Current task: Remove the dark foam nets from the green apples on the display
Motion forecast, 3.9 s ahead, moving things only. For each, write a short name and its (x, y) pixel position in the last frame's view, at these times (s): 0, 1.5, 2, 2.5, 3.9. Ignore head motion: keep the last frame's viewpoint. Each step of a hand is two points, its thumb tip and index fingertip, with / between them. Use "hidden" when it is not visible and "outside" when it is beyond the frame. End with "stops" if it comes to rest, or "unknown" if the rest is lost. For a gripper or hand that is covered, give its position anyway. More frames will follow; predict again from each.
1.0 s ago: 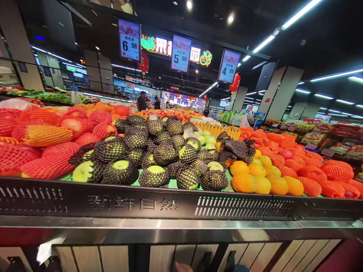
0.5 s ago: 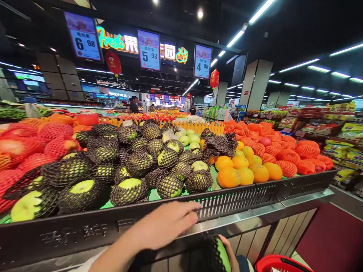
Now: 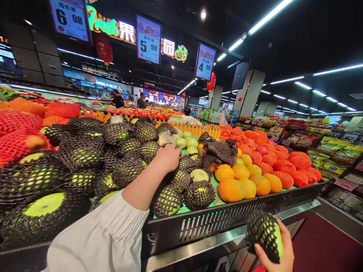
green apple: hidden hidden hidden (191, 133) (171, 137)
left hand: (179, 155)/(177, 154) (179, 157)/(173, 149) (179, 157)/(173, 149) (178, 152)/(172, 143) (175, 142)/(163, 128)

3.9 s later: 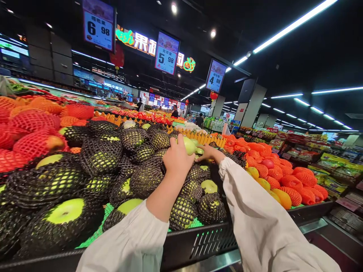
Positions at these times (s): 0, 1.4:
green apple: (188, 147) (202, 162)
left hand: (192, 152)/(181, 138) (203, 172)/(200, 153)
right hand: (198, 161)/(197, 147) (199, 146)/(200, 144)

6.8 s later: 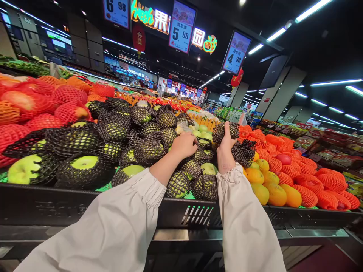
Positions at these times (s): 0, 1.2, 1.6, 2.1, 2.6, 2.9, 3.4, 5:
green apple: (223, 133) (204, 144) (209, 140) (204, 143) (204, 143) (204, 143) hidden hidden
dark foam net: (225, 133) (204, 145) (209, 142) (204, 143) (204, 143) (204, 143) hidden hidden
green apple: hidden hidden hidden hidden hidden (209, 124) (198, 134) (205, 139)
left hand: (196, 145)/(196, 145) (198, 146)/(196, 146) (199, 147)/(195, 147) (201, 154)/(197, 147) (202, 156)/(197, 147) (201, 149)/(197, 143) (200, 141)/(197, 125) (207, 147)/(205, 127)
right hand: (225, 123)/(234, 129) (201, 150)/(207, 141) (205, 139)/(210, 134) (211, 112)/(217, 113) (201, 128)/(206, 132) (202, 125)/(212, 120) (190, 135)/(191, 130) (226, 118)/(227, 122)

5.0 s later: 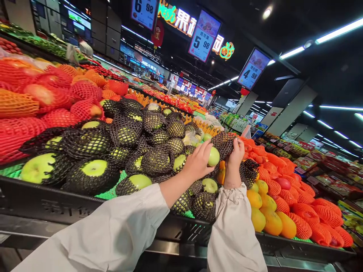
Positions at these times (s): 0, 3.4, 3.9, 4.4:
green apple: (212, 156) (202, 145) (203, 146) (205, 144)
dark foam net: (225, 144) hidden (213, 153) (212, 148)
left hand: (212, 164)/(213, 145) (202, 139)/(198, 140) (210, 144)/(200, 140) (213, 147)/(206, 137)

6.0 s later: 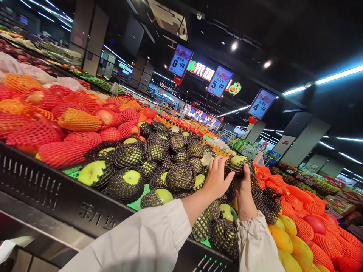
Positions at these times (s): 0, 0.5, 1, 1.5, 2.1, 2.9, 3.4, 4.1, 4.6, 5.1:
green apple: (238, 165) (242, 175) (231, 166) (237, 165) (231, 157) (222, 163) (220, 162) (220, 162) hidden hidden
dark foam net: (239, 170) (243, 178) (232, 168) (236, 167) (231, 158) (222, 164) (220, 162) (220, 162) hidden hidden
green apple: hidden hidden hidden hidden hidden hidden hidden (233, 165) (233, 160) (231, 172)
left hand: (232, 172)/(229, 159) (240, 191)/(230, 160) (233, 180)/(220, 156) (230, 182)/(221, 161) (217, 193)/(218, 175) (216, 191)/(218, 175) (215, 189)/(219, 175) (216, 191)/(218, 174) (234, 176)/(231, 151) (231, 182)/(234, 162)

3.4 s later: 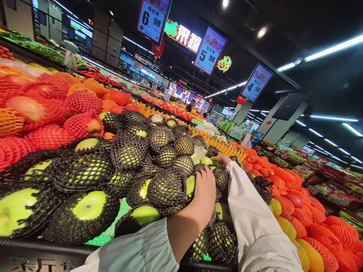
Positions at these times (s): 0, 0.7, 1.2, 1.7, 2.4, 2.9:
green apple: hidden (225, 154) (229, 158) (227, 171) (225, 171) (241, 169)
dark foam net: hidden hidden hidden (258, 186) (251, 160) (248, 178)
left hand: (209, 189)/(212, 171) (210, 190)/(211, 171) (231, 178)/(228, 149) (227, 183)/(231, 160) (229, 181)/(228, 158) (238, 180)/(239, 158)
right hand: (206, 157)/(214, 156) (215, 151)/(231, 139) (230, 159)/(235, 136) (257, 190)/(265, 190) (266, 163)/(266, 165) (245, 175)/(249, 175)

